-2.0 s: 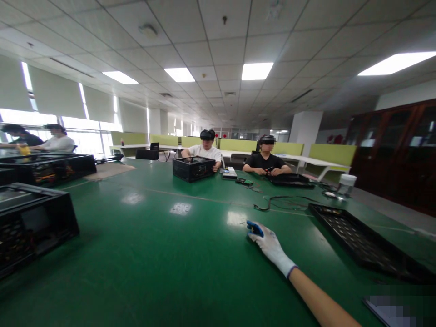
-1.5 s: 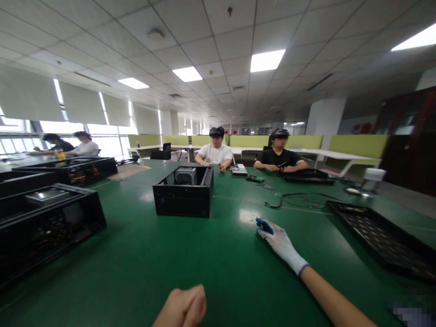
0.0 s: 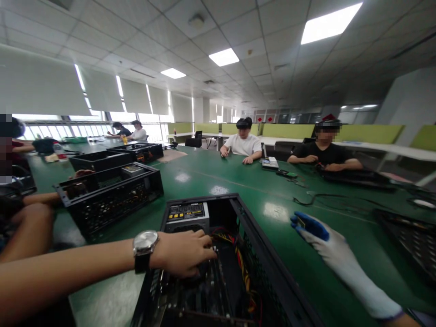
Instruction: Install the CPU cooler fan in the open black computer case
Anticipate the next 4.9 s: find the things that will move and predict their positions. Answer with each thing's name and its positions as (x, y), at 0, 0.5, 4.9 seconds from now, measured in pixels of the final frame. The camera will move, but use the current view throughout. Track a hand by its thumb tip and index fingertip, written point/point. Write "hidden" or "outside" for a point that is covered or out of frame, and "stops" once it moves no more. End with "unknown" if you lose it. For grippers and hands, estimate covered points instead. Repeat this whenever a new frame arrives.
open black computer case: (211, 268) (209, 271) (147, 178)
left hand: (201, 283)/(219, 266) (181, 292)/(211, 263) unknown
right hand: (297, 230)/(297, 219) (232, 256)/(218, 235) unknown

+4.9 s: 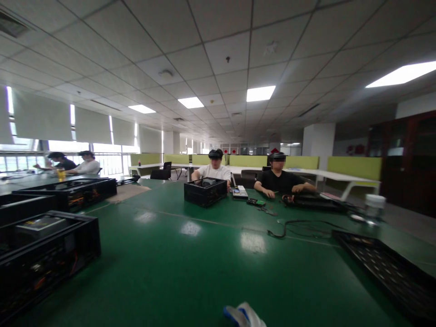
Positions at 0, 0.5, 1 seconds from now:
open black computer case: (206, 192) (197, 216) (194, 239)

